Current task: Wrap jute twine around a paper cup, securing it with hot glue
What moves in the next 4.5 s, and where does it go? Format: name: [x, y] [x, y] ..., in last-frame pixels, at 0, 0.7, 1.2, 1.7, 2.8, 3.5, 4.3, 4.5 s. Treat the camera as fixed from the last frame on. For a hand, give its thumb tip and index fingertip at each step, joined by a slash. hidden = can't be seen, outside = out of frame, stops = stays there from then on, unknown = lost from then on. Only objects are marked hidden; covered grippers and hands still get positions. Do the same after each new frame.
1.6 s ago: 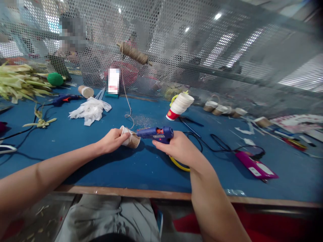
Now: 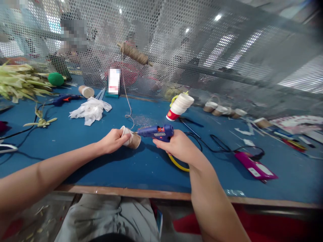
twine-wrapped paper cup: [132, 139] [130, 138] [131, 139] [131, 139] [135, 142] [135, 146] [137, 146] [138, 146]
blue hot glue gun: [158, 132] [156, 138] [157, 131] [156, 125] [160, 123] stops
left hand: [131, 135]/[130, 142] [130, 133]/[131, 140] [131, 134]/[130, 142] [130, 135]/[129, 142] [133, 144]/[129, 150] [134, 135]/[135, 144] [135, 141]/[131, 151] [135, 141]/[130, 151]
right hand: [154, 141]/[160, 147] [154, 146]/[160, 150] [153, 140]/[159, 146] [151, 134]/[156, 138] [131, 124]/[128, 136] [142, 123]/[143, 124] [137, 127]/[138, 129] [137, 127]/[138, 131]

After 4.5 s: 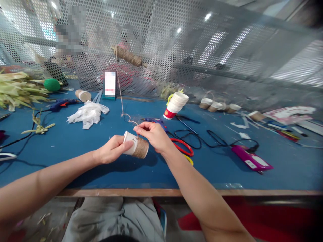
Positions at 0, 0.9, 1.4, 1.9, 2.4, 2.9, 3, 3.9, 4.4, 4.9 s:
twine-wrapped paper cup: [136, 147] [136, 146] [136, 146] [130, 136] [131, 135] [129, 133] [128, 135] [131, 144] [132, 143] [130, 139]
blue hot glue gun: [156, 122] [156, 122] [156, 122] [156, 122] [156, 122] [156, 122] [156, 122] [156, 122] [155, 122] [165, 115]
left hand: [133, 142]/[130, 152] [134, 142]/[130, 152] [134, 142]/[129, 153] [128, 128]/[133, 134] [131, 140]/[136, 132] [128, 130]/[132, 129] [126, 127]/[130, 129] [133, 137]/[129, 145] [133, 136]/[132, 143] [131, 133]/[130, 140]
right hand: [134, 128]/[135, 131] [135, 127]/[136, 130] [132, 131]/[134, 134] [137, 127]/[133, 129] [136, 128]/[135, 132] [133, 140]/[134, 128] [133, 142]/[133, 129] [131, 130]/[125, 135] [159, 129]/[161, 127] [158, 122]/[159, 123]

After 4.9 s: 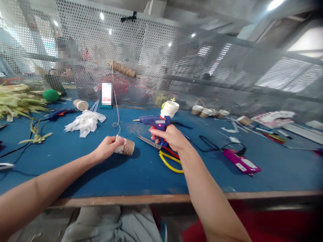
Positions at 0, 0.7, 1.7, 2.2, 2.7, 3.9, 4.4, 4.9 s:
blue hot glue gun: [156, 122] [146, 137] [143, 141] [144, 140] [144, 140] [146, 137] stops
right hand: [151, 130]/[152, 130] [143, 144]/[149, 149] [142, 146]/[145, 149] [143, 146]/[146, 150] [143, 146]/[146, 149] [144, 143]/[150, 148] stops

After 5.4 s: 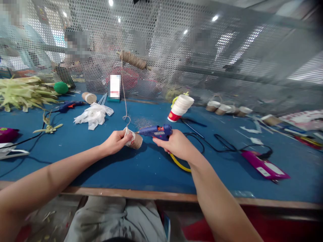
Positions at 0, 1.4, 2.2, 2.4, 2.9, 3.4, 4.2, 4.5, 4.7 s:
twine-wrapped paper cup: [133, 140] [133, 140] [133, 140] [132, 140] [133, 139] [134, 141] [136, 141] [138, 144] [140, 148]
blue hot glue gun: [157, 132] [158, 131] [158, 132] [156, 135] [158, 132] [156, 130] [157, 122] [160, 123] [160, 123]
left hand: [132, 134]/[131, 142] [132, 135]/[131, 142] [132, 133]/[132, 140] [132, 132]/[134, 137] [132, 133]/[131, 141] [133, 136]/[133, 143] [134, 138]/[133, 144] [136, 142]/[135, 149] [138, 146]/[137, 153]
right hand: [154, 139]/[162, 145] [153, 139]/[161, 144] [154, 141]/[163, 146] [153, 143]/[164, 149] [154, 140]/[161, 145] [152, 138]/[157, 143] [157, 124]/[160, 130] [139, 124]/[136, 130] [131, 129]/[128, 134]

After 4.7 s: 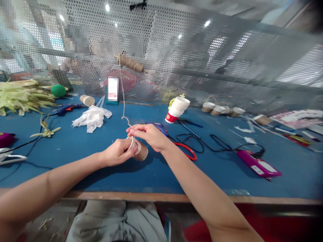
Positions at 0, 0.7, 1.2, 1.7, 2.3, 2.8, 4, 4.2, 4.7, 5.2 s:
twine-wrapped paper cup: [139, 150] [138, 149] [140, 148] [140, 147] [140, 145] [136, 139] [132, 141] stops
blue hot glue gun: [159, 126] [159, 126] [159, 126] [159, 126] [159, 126] [159, 126] [164, 113] [164, 114] [164, 119] [156, 133]
jute twine strand: [124, 117] [133, 110] [132, 112] [129, 114] [124, 117] [125, 117] [122, 115] stops
left hand: [137, 148]/[136, 155] [136, 139]/[136, 149] [137, 144]/[137, 152] [135, 144]/[134, 153] [135, 146]/[134, 154] [132, 135]/[138, 138] [133, 137]/[133, 143] [133, 137]/[133, 144] [134, 137]/[133, 143] [131, 135]/[134, 139]
right hand: [130, 131]/[127, 135] [142, 126]/[140, 128] [139, 128]/[138, 133] [137, 130]/[137, 135] [138, 128]/[136, 132] [140, 142]/[139, 130] [164, 122]/[164, 115] [161, 121]/[163, 117] [156, 127]/[155, 129] [152, 142]/[159, 146]

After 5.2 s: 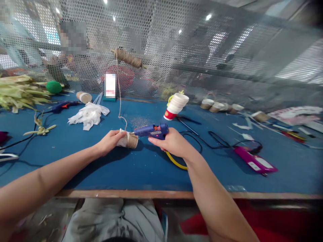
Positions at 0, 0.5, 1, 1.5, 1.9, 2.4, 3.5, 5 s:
blue hot glue gun: [153, 130] [152, 134] [151, 135] [153, 133] [153, 134] [153, 134] [155, 132] [156, 122]
left hand: [128, 132]/[132, 137] [127, 134]/[132, 135] [127, 133]/[133, 134] [127, 134]/[131, 138] [128, 134]/[132, 137] [128, 134]/[132, 136] [129, 136]/[131, 141] [131, 142]/[132, 147]

